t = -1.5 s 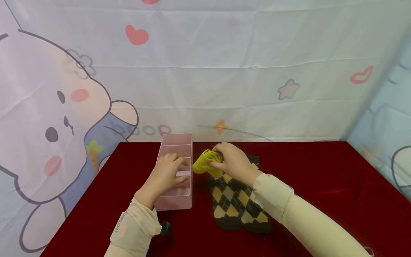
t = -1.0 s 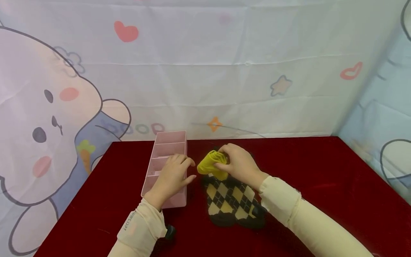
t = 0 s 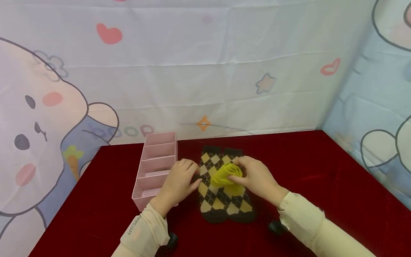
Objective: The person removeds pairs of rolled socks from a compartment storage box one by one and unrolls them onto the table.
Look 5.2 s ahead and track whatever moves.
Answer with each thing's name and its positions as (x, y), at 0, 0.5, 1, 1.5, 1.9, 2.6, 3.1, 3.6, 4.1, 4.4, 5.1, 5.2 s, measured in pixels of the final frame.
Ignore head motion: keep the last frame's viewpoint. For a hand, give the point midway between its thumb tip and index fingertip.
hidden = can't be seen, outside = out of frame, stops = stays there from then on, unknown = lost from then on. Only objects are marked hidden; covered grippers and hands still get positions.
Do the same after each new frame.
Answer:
yellow sock with cartoon figure: (227, 177) (240, 186) (254, 194) (261, 196) (263, 195) (263, 194) (262, 194) (261, 193) (261, 190) stops
yellow sock with cartoon figure: (227, 177) (240, 186) (254, 194) (261, 193) (263, 192) hidden hidden hidden hidden hidden hidden hidden
left hand: (199, 173) (211, 179) (226, 190) (243, 199) (251, 201) stops
right hand: (228, 171) (242, 179) (255, 186) (263, 185) (266, 183) (262, 182) (258, 187) (258, 181) (258, 170) stops

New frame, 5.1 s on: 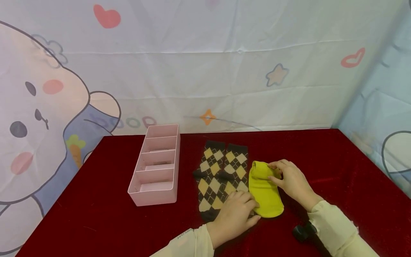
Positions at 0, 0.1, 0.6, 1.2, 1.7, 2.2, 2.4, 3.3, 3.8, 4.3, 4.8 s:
yellow sock with cartoon figure: (265, 190) (265, 190) (266, 189) (265, 189) (264, 188) (264, 186) (264, 185) (264, 185) stops
right hand: (264, 169) (264, 169) (263, 169) (263, 164) (263, 158) (262, 154) (260, 155) (260, 155) (260, 150) (259, 145) (258, 143)

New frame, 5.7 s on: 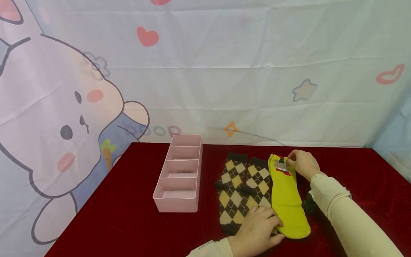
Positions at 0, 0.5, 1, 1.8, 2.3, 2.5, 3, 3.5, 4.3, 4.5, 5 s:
yellow sock with cartoon figure: (287, 198) (287, 197) (287, 197) (288, 194) (294, 193) (298, 194) (306, 196) (311, 197) (312, 201) stops
left hand: (277, 226) (277, 225) (275, 222) (278, 216) (286, 217) (290, 218) (300, 220) (306, 222) (305, 227) stops
right hand: (281, 158) (284, 158) (282, 159) (283, 155) (287, 154) (290, 154) (296, 155) (302, 157) (304, 161) stops

